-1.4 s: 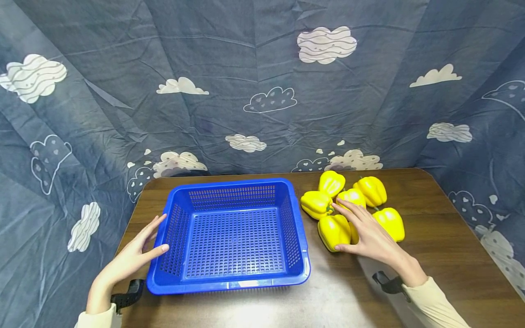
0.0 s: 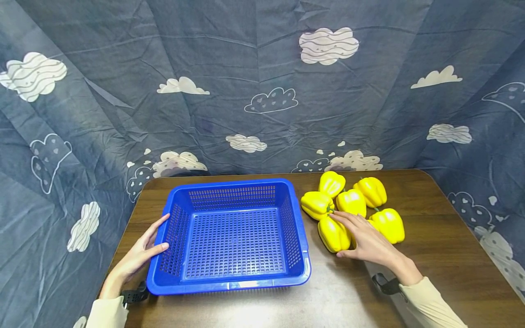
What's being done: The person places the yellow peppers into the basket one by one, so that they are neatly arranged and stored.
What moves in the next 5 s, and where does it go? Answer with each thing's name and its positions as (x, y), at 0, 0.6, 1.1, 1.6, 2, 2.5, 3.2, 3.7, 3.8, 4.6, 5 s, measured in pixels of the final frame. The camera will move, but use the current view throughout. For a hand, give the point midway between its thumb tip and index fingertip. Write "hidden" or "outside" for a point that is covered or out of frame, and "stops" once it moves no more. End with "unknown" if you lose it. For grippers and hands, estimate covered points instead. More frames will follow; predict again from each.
yellow bell pepper: (334, 233) (334, 233) (333, 233) (331, 227) (330, 220) (313, 213) (293, 207) (272, 207) (266, 207) (231, 211) (219, 211)
right hand: (341, 234) (340, 232) (339, 232) (340, 225) (339, 220) (323, 212) (303, 206) (282, 205) (276, 205) (241, 209) (230, 209)

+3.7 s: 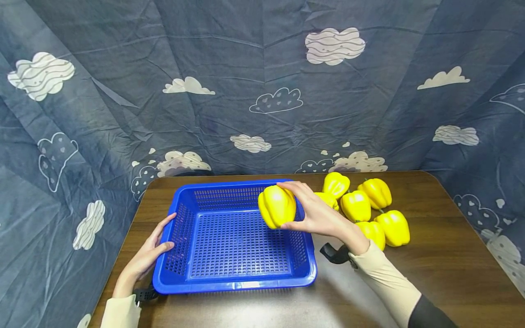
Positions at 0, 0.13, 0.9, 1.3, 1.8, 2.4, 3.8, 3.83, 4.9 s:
yellow bell pepper: (277, 207) (271, 207) (236, 210) (224, 211) (214, 213) (206, 214) (203, 219) stops
right hand: (287, 205) (281, 205) (246, 209) (235, 209) (224, 210) (217, 212) (212, 217) stops

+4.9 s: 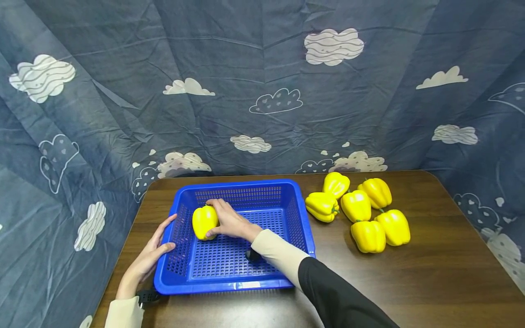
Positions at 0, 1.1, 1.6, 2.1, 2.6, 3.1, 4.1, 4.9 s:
right hand: (215, 218) (236, 193) (254, 187) (279, 186) (311, 195) (341, 205) (371, 224) (375, 232)

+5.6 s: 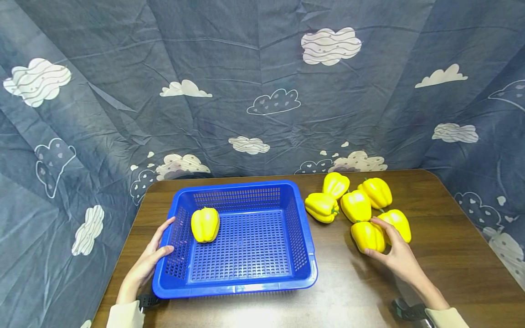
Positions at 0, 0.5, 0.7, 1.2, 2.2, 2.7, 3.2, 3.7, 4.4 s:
yellow bell pepper: (367, 237) (367, 237) (367, 236) (366, 238) (349, 218) (326, 209) (301, 207) (277, 204) (248, 208)
right hand: (373, 234) (373, 236) (373, 236) (372, 235) (357, 216) (337, 207) (310, 204) (286, 202) (255, 204)

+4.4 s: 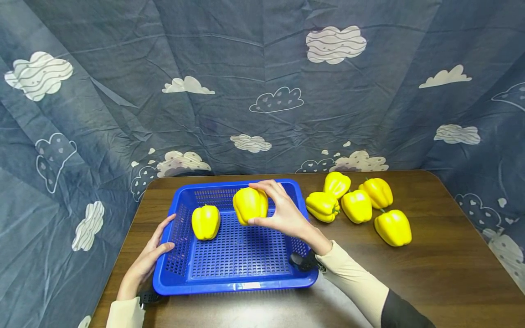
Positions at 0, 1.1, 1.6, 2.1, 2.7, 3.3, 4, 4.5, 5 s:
yellow bell pepper: (250, 206) (230, 213) (230, 216) (230, 218) (229, 219) (228, 224) stops
right hand: (257, 203) (236, 210) (235, 213) (235, 215) (234, 217) (237, 200) (309, 181) (329, 196) (332, 200)

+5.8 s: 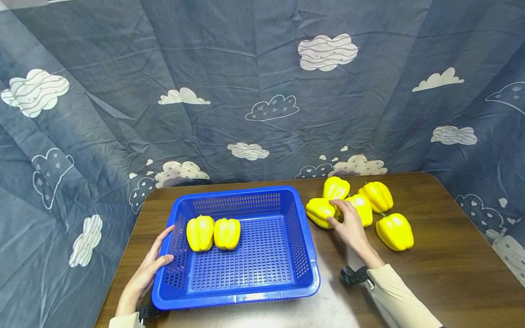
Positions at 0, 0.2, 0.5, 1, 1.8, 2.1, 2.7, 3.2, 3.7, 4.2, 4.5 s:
yellow bell pepper: (321, 212) (322, 212) (323, 213) (324, 216) (322, 217) (322, 217) (323, 216) (325, 209) (312, 201) (286, 204) (273, 206)
right hand: (336, 209) (335, 209) (335, 209) (335, 210) (329, 216) (327, 214) (328, 215) (331, 207) (320, 200) (292, 203) (279, 204)

